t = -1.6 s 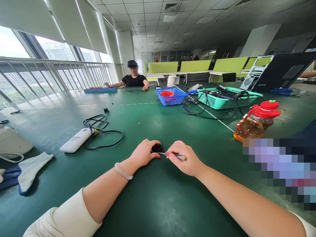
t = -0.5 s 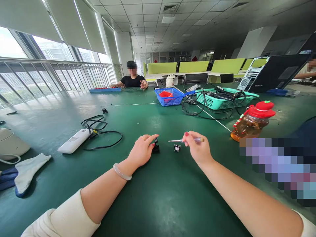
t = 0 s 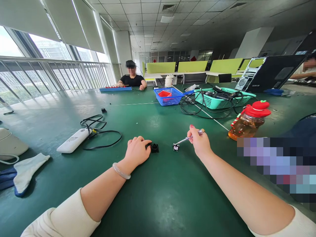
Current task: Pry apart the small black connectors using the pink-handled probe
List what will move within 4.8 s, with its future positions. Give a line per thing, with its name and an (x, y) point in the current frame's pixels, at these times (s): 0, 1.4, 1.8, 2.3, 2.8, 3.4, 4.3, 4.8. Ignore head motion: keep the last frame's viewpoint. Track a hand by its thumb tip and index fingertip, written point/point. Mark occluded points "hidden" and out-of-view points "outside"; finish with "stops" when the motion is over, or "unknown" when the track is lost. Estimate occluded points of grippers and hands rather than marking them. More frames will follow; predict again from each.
pink-handled probe: (189, 138) (186, 138) (182, 139) stops
black connector housing: (154, 148) (158, 165) (94, 169) (81, 167) (75, 169) stops
left hand: (149, 145)/(151, 142) (159, 167)/(165, 162) (94, 172)/(103, 168) (87, 167)/(90, 161) (68, 161)/(74, 155) (70, 167)/(76, 161) (69, 164)/(76, 160) (68, 167)/(74, 162)
right hand: (190, 125)/(189, 138) (187, 127)/(184, 139) (182, 130)/(180, 142) stops

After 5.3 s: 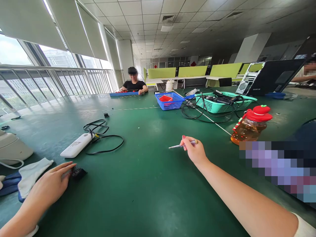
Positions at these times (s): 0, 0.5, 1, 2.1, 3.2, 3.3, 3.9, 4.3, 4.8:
pink-handled probe: (184, 145) (184, 145) (183, 145) (184, 145) (178, 156) (179, 156) (172, 167) (171, 168) (169, 172)
black connector housing: (78, 174) (87, 170) (81, 166) (79, 172) (138, 170) (151, 161) (159, 151) stops
left hand: (68, 169)/(73, 162) (86, 172)/(91, 163) (82, 168)/(84, 155) (78, 174)/(87, 162) (135, 172)/(142, 163) (150, 163)/(156, 158) (160, 154)/(162, 143) stops
right hand: (182, 136)/(182, 147) (181, 137)/(182, 148) (181, 136)/(181, 148) (182, 136)/(182, 147) (172, 151)/(177, 160) (171, 153)/(176, 162) (165, 168)/(168, 171) (163, 168)/(169, 173) (162, 171)/(168, 174)

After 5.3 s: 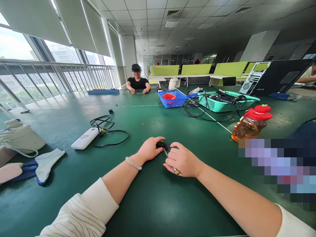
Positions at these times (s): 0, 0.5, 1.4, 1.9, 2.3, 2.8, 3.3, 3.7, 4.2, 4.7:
pink-handled probe: (171, 163) (172, 162) (171, 162) (170, 163) (176, 153) (179, 147) (180, 147) (177, 147) (175, 152) (172, 158)
right hand: (166, 163)/(172, 166) (166, 162)/(170, 166) (165, 162)/(170, 165) (165, 164)/(170, 167) (170, 152)/(173, 157) (184, 134)/(182, 147) (181, 139)/(181, 153) (175, 142)/(175, 153) (170, 154)/(172, 157) (167, 159)/(169, 162)

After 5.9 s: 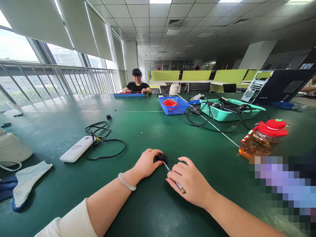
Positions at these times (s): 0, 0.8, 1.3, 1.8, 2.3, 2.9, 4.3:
pink-handled probe: (174, 178) (175, 171) (182, 157) (187, 155) (181, 161) (179, 156) (177, 158)
right hand: (169, 175)/(171, 180) (172, 170)/(171, 175) (177, 156)/(178, 159) (183, 150)/(184, 156) (177, 158)/(177, 164) (172, 151)/(174, 160) (170, 153)/(172, 163)

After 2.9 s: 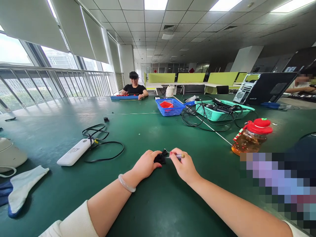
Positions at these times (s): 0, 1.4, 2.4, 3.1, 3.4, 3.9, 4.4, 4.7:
pink-handled probe: (176, 156) (175, 158) (169, 167) (170, 168) (173, 160) (177, 157) (182, 148) (180, 149)
left hand: (161, 165)/(162, 153) (162, 165)/(163, 155) (161, 163)/(162, 155) (160, 163)/(162, 155) (161, 164)/(163, 155) (160, 158)/(162, 150) (151, 156)/(155, 152) (154, 154)/(157, 153)
right hand: (170, 151)/(172, 160) (167, 153)/(169, 163) (164, 165)/(165, 170) (166, 164)/(165, 169) (168, 156)/(168, 163) (175, 150)/(173, 157) (181, 143)/(180, 149) (179, 144)/(179, 150)

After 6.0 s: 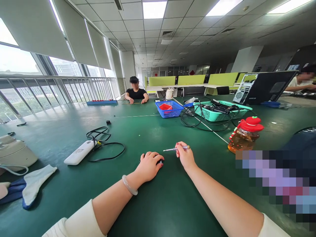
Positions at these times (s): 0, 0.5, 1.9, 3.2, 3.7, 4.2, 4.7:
black connector housing: (159, 162) (107, 177) (81, 183) hidden (80, 183) (80, 182) (83, 180)
left hand: (162, 163)/(165, 161) (112, 177)/(115, 173) (80, 172)/(82, 172) (88, 173)/(87, 174) (76, 172)/(84, 172) (72, 178)/(73, 174) (87, 177)/(90, 163)

